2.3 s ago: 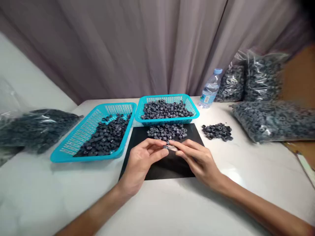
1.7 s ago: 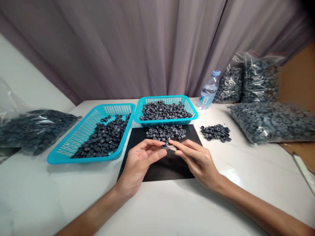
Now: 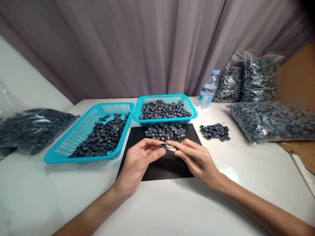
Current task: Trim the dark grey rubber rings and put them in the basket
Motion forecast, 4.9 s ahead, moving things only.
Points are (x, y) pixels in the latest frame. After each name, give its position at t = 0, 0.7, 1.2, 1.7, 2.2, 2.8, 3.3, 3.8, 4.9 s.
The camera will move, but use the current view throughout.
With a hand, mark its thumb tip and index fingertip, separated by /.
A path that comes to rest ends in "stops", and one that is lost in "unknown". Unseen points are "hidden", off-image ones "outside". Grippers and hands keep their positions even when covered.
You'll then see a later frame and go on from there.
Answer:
small metal snips with pink handle: (172, 148) (172, 149) (172, 149) (174, 148) (172, 149) (180, 140) (186, 148) (183, 150) (209, 120)
dark grey rubber ring: (165, 144) (165, 145) (165, 145) (165, 145) (165, 144) (164, 147) (168, 151) (171, 154) hidden
left hand: (165, 149)/(160, 144) (165, 150)/(160, 144) (165, 150)/(160, 145) (165, 150)/(161, 145) (164, 150)/(160, 145) (164, 148)/(161, 145) (169, 156)/(166, 150) (170, 159)/(171, 156) (99, 123)/(105, 118)
right hand: (178, 153)/(168, 142) (178, 154)/(168, 141) (178, 153)/(168, 141) (179, 152)/(170, 141) (177, 154)/(168, 142) (183, 145)/(173, 137) (176, 152)/(174, 155) (172, 153)/(175, 161) (212, 121)/(211, 124)

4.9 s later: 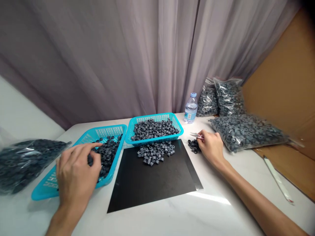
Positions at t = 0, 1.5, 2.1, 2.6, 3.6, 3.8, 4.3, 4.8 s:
small metal snips with pink handle: (197, 136) (181, 149) (181, 152) (179, 153) (179, 150) (179, 150) (185, 158) (183, 160)
left hand: (97, 151)/(103, 146) (166, 163)/(163, 166) (167, 167)/(168, 162) (167, 166)/(169, 161) (173, 169)/(172, 165) (172, 171)/(175, 168) (171, 169)/(169, 159) (113, 143)/(112, 142)
right hand: (200, 137)/(199, 139) (180, 148)/(183, 152) (178, 152)/(181, 154) (178, 153)/(181, 155) (179, 149)/(184, 154) (179, 150)/(184, 155) (178, 153)/(176, 152) (177, 156)/(174, 153)

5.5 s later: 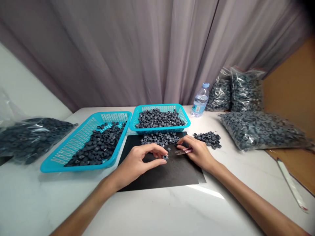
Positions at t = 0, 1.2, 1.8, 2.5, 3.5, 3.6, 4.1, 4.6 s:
small metal snips with pink handle: (184, 151) (184, 160) (185, 158) (176, 165) (187, 157) (187, 157) (187, 160) hidden
dark grey rubber ring: (165, 157) (168, 152) (168, 153) (162, 148) (169, 155) (169, 154) (170, 157) (167, 154)
left hand: (166, 162)/(167, 157) (169, 160)/(169, 157) (166, 156)/(166, 154) (161, 149)/(163, 152) (169, 156)/(171, 158) (170, 156)/(171, 158) (169, 155)/(171, 159) (166, 153)/(165, 154)
right hand: (180, 146)/(180, 147) (173, 154)/(170, 153) (172, 155)/(170, 151) (170, 158)/(169, 159) (172, 152)/(169, 155) (172, 153)/(171, 156) (172, 155)/(173, 158) unknown

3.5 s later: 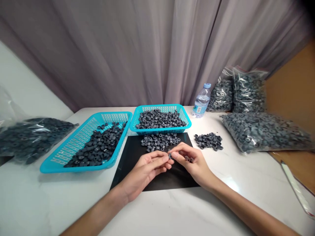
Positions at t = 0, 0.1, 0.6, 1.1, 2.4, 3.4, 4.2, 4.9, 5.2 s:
small metal snips with pink handle: (188, 159) (188, 159) (188, 162) hidden (175, 153) (176, 153) (175, 156) (176, 158) (176, 159)
left hand: (170, 157)/(171, 160) (170, 158)/(171, 160) (169, 156)/(172, 160) (167, 154)/(165, 156) (163, 151)/(163, 153) (164, 152)/(166, 148) (166, 154)/(171, 152) (167, 156)/(171, 155) (167, 156)/(171, 156)

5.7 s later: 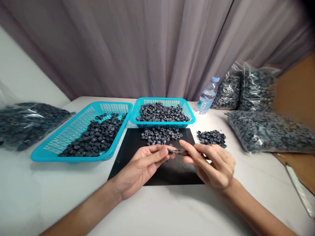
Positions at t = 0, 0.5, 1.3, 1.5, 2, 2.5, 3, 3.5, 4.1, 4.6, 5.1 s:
small metal snips with pink handle: (182, 153) (180, 153) (181, 153) (181, 153) (179, 152) (181, 152) (178, 151) (179, 151) (183, 151) (182, 143) (183, 141)
right hand: (188, 156)/(182, 141) (186, 156)/(181, 141) (183, 155)/(179, 145) (185, 157)/(181, 143) (183, 155)/(180, 144) (184, 154)/(182, 145) (181, 153)/(179, 142) (183, 153)/(179, 142) (188, 154)/(184, 144) (188, 147)/(183, 137) (188, 145)/(184, 134)

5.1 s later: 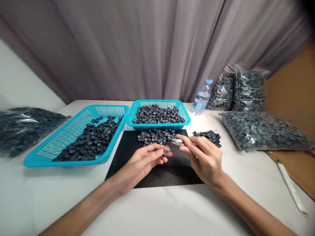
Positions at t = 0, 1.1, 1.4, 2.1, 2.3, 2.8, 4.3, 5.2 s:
small metal snips with pink handle: (178, 142) (178, 154) (168, 166) (176, 153) (175, 152) (174, 150) (180, 149) (181, 144)
dark grey rubber ring: (162, 161) (162, 161) (163, 160) (164, 157) (165, 156) (166, 156) (167, 153) (164, 153)
left hand: (165, 150)/(170, 151) (157, 148)/(164, 148) (126, 132)/(136, 126) (167, 168)/(169, 156) (164, 162)/(167, 157) (166, 162)/(168, 156) (169, 154)/(174, 151) (164, 151)/(173, 151)
right hand: (183, 146)/(179, 136) (170, 159)/(174, 154) (167, 166)/(161, 160) (167, 156)/(168, 159) (168, 154)/(169, 160) (169, 153)/(169, 161) (170, 155)/(168, 150) (174, 146)/(173, 150)

